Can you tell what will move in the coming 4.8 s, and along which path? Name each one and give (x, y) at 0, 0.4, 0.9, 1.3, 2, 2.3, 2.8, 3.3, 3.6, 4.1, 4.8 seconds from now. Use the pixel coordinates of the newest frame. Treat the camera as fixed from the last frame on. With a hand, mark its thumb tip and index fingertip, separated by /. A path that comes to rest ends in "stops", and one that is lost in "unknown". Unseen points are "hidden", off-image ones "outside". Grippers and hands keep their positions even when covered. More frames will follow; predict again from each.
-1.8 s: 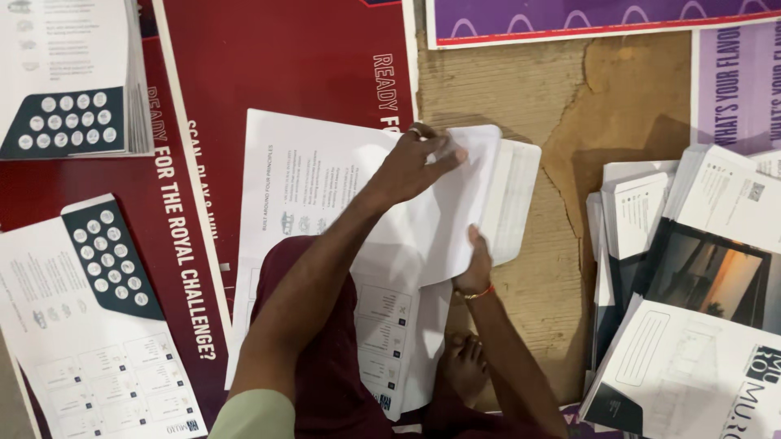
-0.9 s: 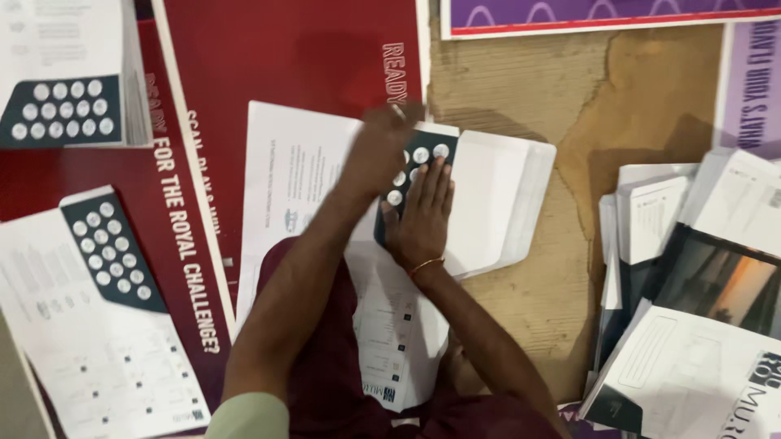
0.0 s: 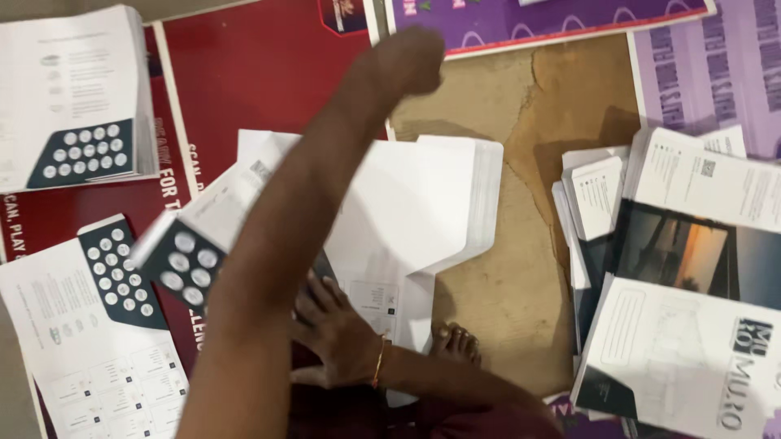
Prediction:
white and teal printed folder sheet: (232, 232) (228, 260) (230, 269) (230, 269) (230, 269) (230, 269) (230, 269) (230, 269) (230, 269) hidden hidden
white and teal printed folder sheet: (378, 232) (378, 232) (371, 239) (372, 239) (377, 252) (375, 259) (362, 269) (353, 272) (347, 268) (217, 284) (234, 262)
white and teal printed folder sheet: hidden hidden hidden hidden hidden hidden (444, 225) (444, 225) (444, 225) (444, 225) (383, 240)
left hand: (422, 89)/(425, 81) (378, 179)/(377, 144) (366, 177)/(375, 149) (362, 179)/(371, 154) (362, 189)/(376, 158) (396, 242)/(411, 175) (399, 217)/(401, 173) (385, 209)/(399, 186) (349, 166)/(343, 142) (187, 129)/(185, 102) (378, 192)/(376, 154)
right hand: (291, 375)/(284, 309) (308, 356)/(297, 321) (464, 227)/(483, 204) (459, 230)/(475, 209) (453, 253)/(460, 229) (467, 239)/(451, 224) (390, 221)/(408, 186) (350, 275)/(380, 233) (370, 290)/(395, 248) (270, 373)/(261, 325) (424, 248)/(428, 229)

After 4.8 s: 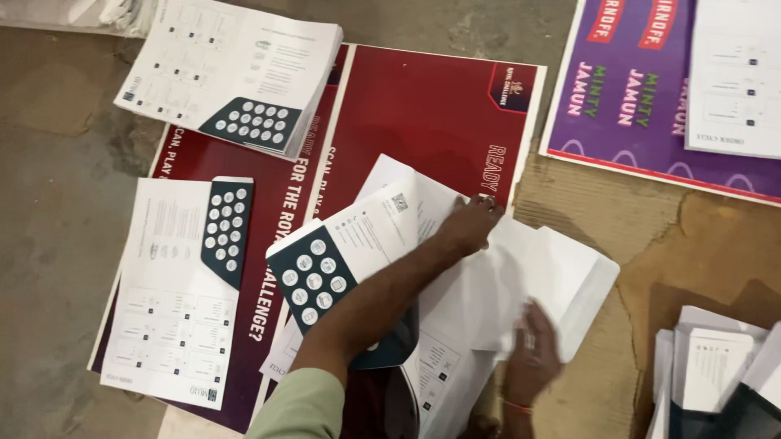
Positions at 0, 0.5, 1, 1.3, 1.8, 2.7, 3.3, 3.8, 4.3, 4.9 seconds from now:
white and teal printed folder sheet: (470, 293) (446, 293) (445, 319) (436, 304) (447, 273) (318, 272) stops
white and teal printed folder sheet: hidden hidden (565, 279) (565, 279) (565, 279) (565, 279) (488, 291) (486, 290) (461, 308) (436, 295)
left hand: (481, 245)/(495, 210) (473, 262)/(501, 214) (494, 274)/(512, 236) (453, 200)/(467, 176) (451, 130)/(454, 121) (481, 246)/(494, 211) (482, 237)/(502, 213) (485, 236)/(503, 215) (484, 307)/(524, 244) (454, 208)/(473, 181)
right hand: (517, 324)/(529, 307) (542, 318)/(538, 300) (500, 282)/(525, 250) (447, 264)/(498, 244) (433, 343)/(461, 299) (463, 337)/(475, 310) (557, 334)/(581, 320) (566, 332)/(592, 317) (540, 342)/(519, 319) (450, 272)/(498, 253)

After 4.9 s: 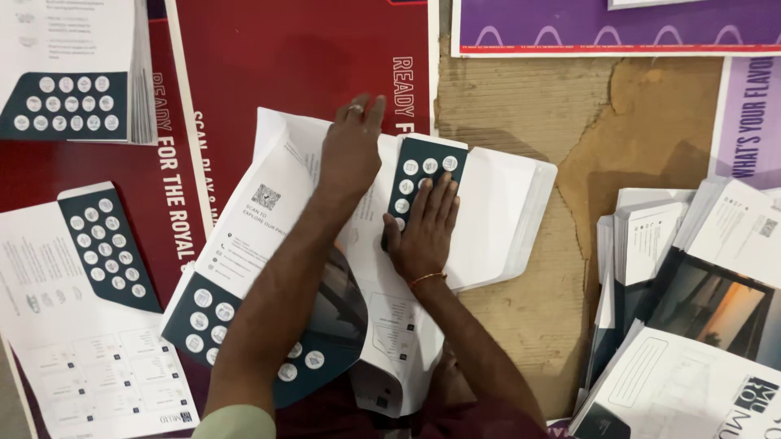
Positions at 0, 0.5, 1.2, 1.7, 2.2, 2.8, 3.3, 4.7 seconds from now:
white and teal printed folder sheet: (372, 250) (371, 249) (250, 281) (241, 271) (241, 271) (241, 271) (241, 271) hidden
white and teal printed folder sheet: (494, 213) (494, 213) (494, 213) (494, 213) (386, 250) (384, 250) (368, 247) (254, 265)
left hand: (372, 143)/(384, 106) (389, 138)/(386, 108) (371, 129)/(367, 109) (408, 189)/(413, 138) (425, 221)/(442, 156) (404, 160)/(408, 131) (385, 131)/(387, 109) (416, 193)/(419, 143)
right hand: (386, 215)/(431, 180) (404, 265)/(435, 231) (291, 390)/(271, 347) (346, 334)/(341, 314) (496, 244)/(495, 216) (409, 219)/(439, 181) (387, 179)/(428, 126) (313, 415)/(292, 363)

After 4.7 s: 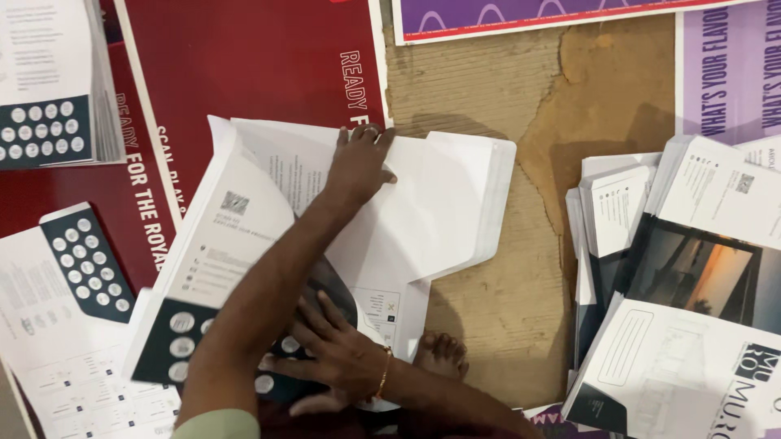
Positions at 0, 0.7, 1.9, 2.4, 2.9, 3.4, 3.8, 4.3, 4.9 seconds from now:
white and teal printed folder sheet: (378, 238) (369, 236) (360, 235) (246, 279) (226, 268) stops
white and teal printed folder sheet: hidden hidden (379, 227) (379, 227) (379, 227) (373, 237) (381, 253) (353, 248) (351, 237)
left hand: (393, 180)/(391, 128) (389, 178)/(385, 124) (319, 104)/(304, 78) (317, 134)/(319, 105) (394, 179)/(390, 129) (392, 183)/(389, 129) (418, 237)/(431, 153) (348, 146)/(346, 118) (357, 132)/(347, 105)
right hand: (295, 411)/(269, 362) (489, 234)/(485, 200) (375, 263)/(410, 223) (303, 401)/(286, 339) (332, 354)/(321, 326) (476, 228)/(496, 201) (484, 224)/(458, 209) (360, 216)/(403, 164) (358, 272)/(385, 219)

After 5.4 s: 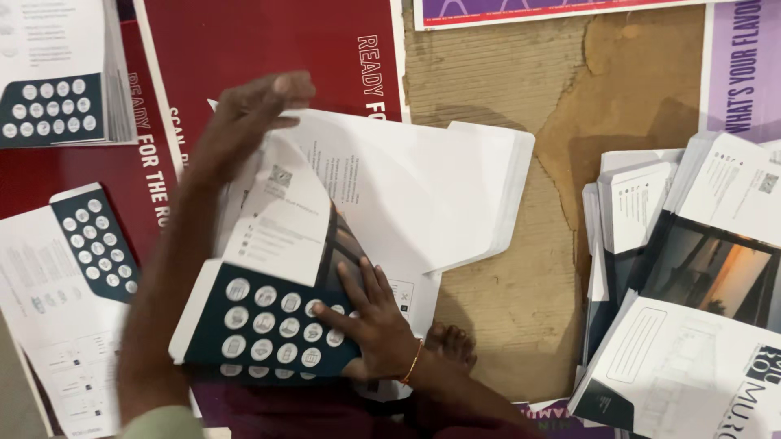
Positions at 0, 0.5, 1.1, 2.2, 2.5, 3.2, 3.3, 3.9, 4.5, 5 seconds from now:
white and teal printed folder sheet: (275, 268) (244, 259) stops
white and teal printed folder sheet: (390, 213) (390, 213) (387, 228) (363, 235) (362, 228) (363, 228) (364, 228) (375, 229) (380, 239) (385, 242)
left hand: (287, 92)/(301, 87) (401, 174)/(399, 114) (396, 173)/(392, 122) (358, 133)/(355, 104) (365, 128)/(359, 101) (403, 158)/(391, 150) (406, 158)/(400, 153) (417, 155)/(419, 159) (409, 180)/(420, 132) (401, 219)/(422, 139)
right hand: (324, 363)/(321, 302) (316, 402)/(296, 334) (421, 282)/(467, 229) (373, 191)/(414, 135) (367, 209)/(404, 147) (383, 251)/(424, 210) (383, 258)/(428, 216) (398, 274)/(461, 215) (431, 240)/(447, 206) (425, 187)/(429, 148)

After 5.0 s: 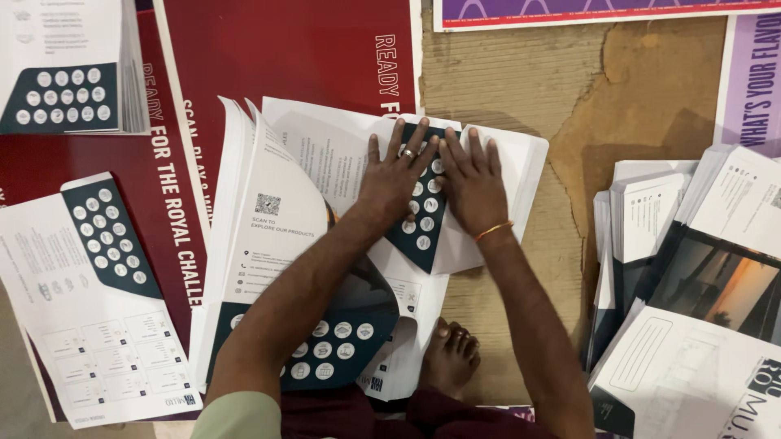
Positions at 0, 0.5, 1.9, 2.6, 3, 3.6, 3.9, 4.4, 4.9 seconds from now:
white and teal printed folder sheet: (397, 238) (387, 233) (247, 261) (247, 261) (247, 261) (247, 261) (247, 261) hidden hidden
white and teal printed folder sheet: (512, 183) (512, 183) (512, 183) (401, 243) (380, 230) (372, 225) (378, 202) (295, 274) (272, 262)
left hand: (411, 216)/(435, 136) (416, 186)/(422, 120) (406, 170)/(412, 118) (439, 224)/(454, 144) (397, 149)/(404, 118) (396, 126)/(383, 94) (333, 78)/(333, 73) (363, 102)/(358, 72) (416, 172)/(413, 118)
right hand: (436, 184)/(442, 145) (410, 272)/(428, 208) (377, 346)/(397, 296) (486, 225)/(461, 202) (417, 188)/(441, 146) (400, 262)/(434, 221) (392, 291)/(409, 252) (335, 396)/(324, 353) (342, 392)/(333, 348)

